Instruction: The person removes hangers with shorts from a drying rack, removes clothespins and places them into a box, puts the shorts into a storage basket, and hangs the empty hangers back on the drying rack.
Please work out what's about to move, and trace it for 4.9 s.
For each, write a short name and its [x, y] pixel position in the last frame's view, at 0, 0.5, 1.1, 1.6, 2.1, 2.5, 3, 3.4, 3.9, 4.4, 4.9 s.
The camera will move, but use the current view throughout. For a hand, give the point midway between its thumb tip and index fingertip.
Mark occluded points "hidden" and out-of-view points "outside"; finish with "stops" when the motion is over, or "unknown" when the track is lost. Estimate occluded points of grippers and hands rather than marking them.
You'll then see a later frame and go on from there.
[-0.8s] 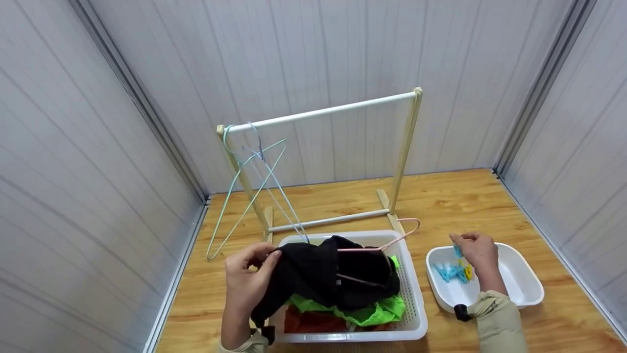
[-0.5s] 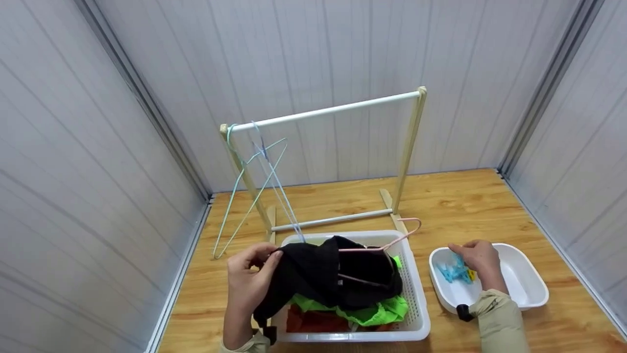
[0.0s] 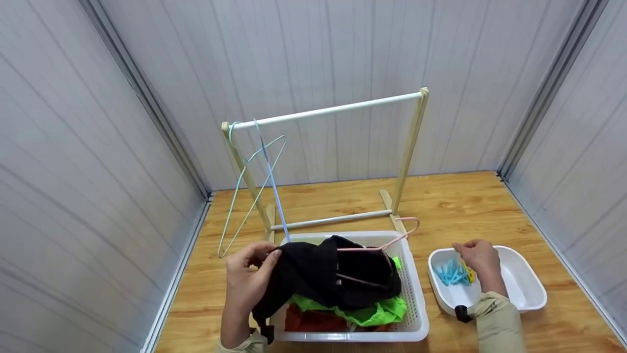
pink wire hanger: [364, 261] [365, 261] [360, 255] [351, 256] [346, 262] [334, 260] [328, 265] [323, 266] [317, 266] stops
black shorts: [322, 275] [322, 276] [321, 275] [318, 278] [317, 283] [318, 284] [321, 288] [317, 291] [316, 287] [322, 288] [324, 290]
left hand: [275, 249] [274, 250] [273, 249] [264, 256] [255, 262] [247, 266] [292, 266] [299, 265] [292, 263] stops
right hand: [455, 246] [437, 231] [377, 256] [374, 252] [370, 266] [366, 256] [355, 261] [351, 260] [367, 261] [388, 266] [395, 269]

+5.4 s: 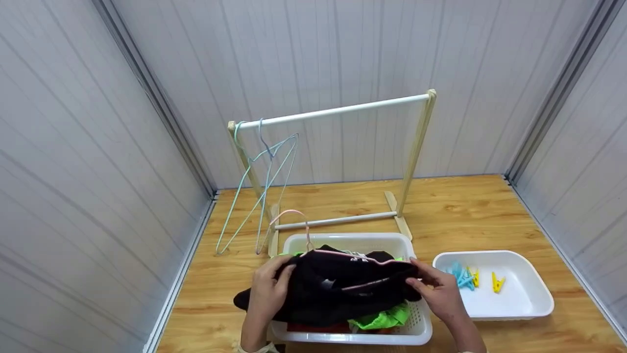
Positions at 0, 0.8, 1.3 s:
pink wire hanger: [315, 266] [330, 257] [346, 256]
left hand: [293, 260] [308, 253] [325, 252]
right hand: [407, 269] [418, 254] [427, 248]

